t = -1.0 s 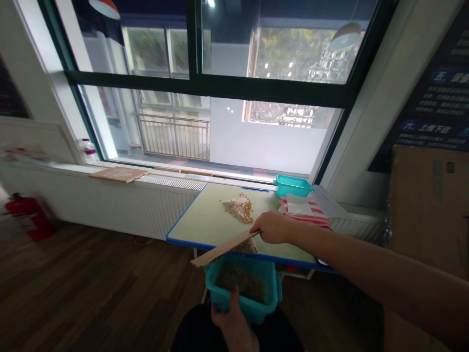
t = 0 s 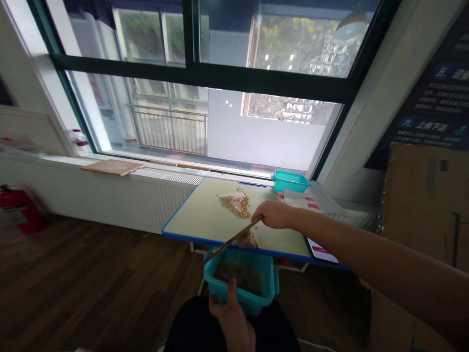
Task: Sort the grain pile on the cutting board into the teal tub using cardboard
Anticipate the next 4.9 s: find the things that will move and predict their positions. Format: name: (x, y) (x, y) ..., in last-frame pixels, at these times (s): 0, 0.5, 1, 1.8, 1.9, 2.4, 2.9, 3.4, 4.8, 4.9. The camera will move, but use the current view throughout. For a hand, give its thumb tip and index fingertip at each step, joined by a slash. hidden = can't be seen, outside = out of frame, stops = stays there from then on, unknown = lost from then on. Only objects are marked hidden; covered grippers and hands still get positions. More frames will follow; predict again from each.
brown cardboard strip: (233, 240) (262, 203) (303, 230) (281, 232) (281, 234) (315, 229) (309, 238) (299, 239) (258, 244) (258, 244)
right hand: (266, 219)/(252, 223) (303, 216)/(294, 213) (320, 239)/(322, 224) (289, 253)/(285, 256) (287, 254)/(284, 261) (320, 250)/(318, 260) (317, 261)/(316, 258) (304, 260)/(302, 258) (261, 270)/(260, 256) (259, 271)/(257, 258)

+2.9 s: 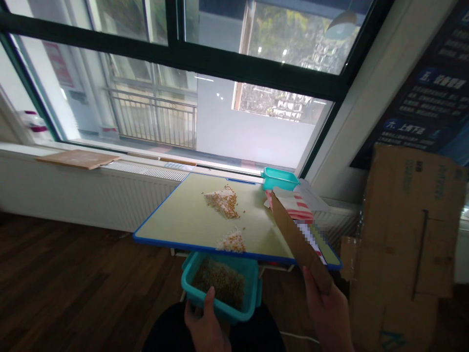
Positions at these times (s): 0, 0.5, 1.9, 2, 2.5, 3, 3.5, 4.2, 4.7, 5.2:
brown cardboard strip: (298, 242) (287, 243) (242, 252) (242, 252) (265, 250) (234, 188) (224, 208) (223, 210) (223, 218) (223, 227)
teal tub with grain: (221, 285) (220, 284) (219, 283) (218, 283) (217, 282) (215, 284) (212, 281) (213, 278) (216, 280) (218, 282)
left hand: (209, 285)/(198, 284) (210, 286)/(198, 284) (210, 289)/(195, 293) (209, 288)/(193, 292) (204, 288)/(188, 295) (201, 288)/(188, 292) (196, 285)/(180, 297) (199, 283)/(185, 289) (204, 287)/(187, 295) (207, 286)/(187, 299)
right hand: (306, 268)/(304, 263) (292, 268)/(290, 263) (245, 283)/(244, 265) (242, 285)/(241, 268) (259, 279)/(261, 283) (248, 208)/(254, 197) (241, 218)/(243, 209) (242, 220)/(244, 211) (243, 230)/(242, 222) (246, 241)/(244, 234)

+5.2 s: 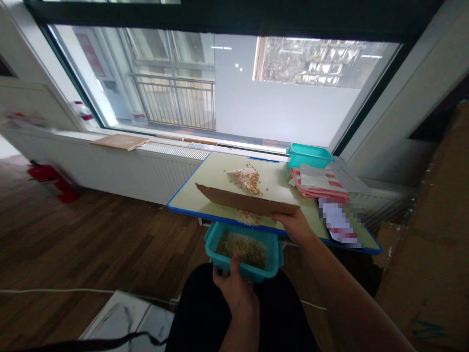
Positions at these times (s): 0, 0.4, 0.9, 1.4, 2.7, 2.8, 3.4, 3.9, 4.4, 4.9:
brown cardboard strip: (247, 202) (246, 206) (246, 210) (246, 212) (251, 214) (251, 215) (254, 217) (253, 217) (257, 216) (264, 217)
right hand: (270, 216)/(268, 210) (271, 221)/(268, 214) (271, 226)/(270, 218) (272, 226)/(272, 220) (277, 227)/(276, 222) (277, 228)/(276, 222) (279, 230)/(277, 222) (280, 229)/(280, 220) (281, 229)/(280, 221) (288, 230)/(289, 221)

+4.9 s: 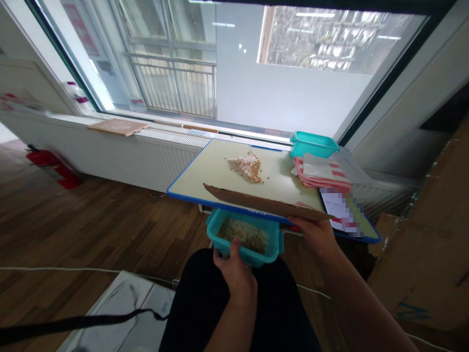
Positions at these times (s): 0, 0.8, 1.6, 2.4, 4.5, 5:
brown cardboard strip: (265, 204) (276, 210) (285, 208) (282, 205) (266, 156) (262, 155)
right hand: (289, 217)/(290, 209) (298, 224)/(297, 215) (305, 223)/(306, 214) (301, 217)/(304, 209) (284, 164)/(284, 160) (281, 164)/(281, 160)

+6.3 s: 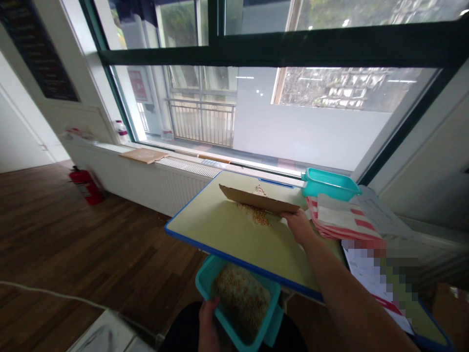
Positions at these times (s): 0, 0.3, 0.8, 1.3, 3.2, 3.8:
brown cardboard strip: (259, 200) (259, 201) (259, 203) (258, 205) (218, 210) (227, 226)
teal tub with grain: (239, 299) (237, 299) (234, 298) (237, 299) (217, 293) (225, 293)
large mixed grain pile: (256, 214) (256, 215) (255, 215) (254, 217) (229, 220) (229, 220)
left hand: (218, 293)/(223, 285) (217, 294)/(221, 286) (214, 296)/(217, 285) (215, 295)/(216, 287) (193, 295)/(184, 295) (205, 294)/(192, 297)
right hand: (281, 214)/(277, 209) (281, 215)/(276, 208) (280, 215)/(276, 209) (278, 215)/(274, 211) (234, 208)/(234, 204) (247, 217)/(245, 214)

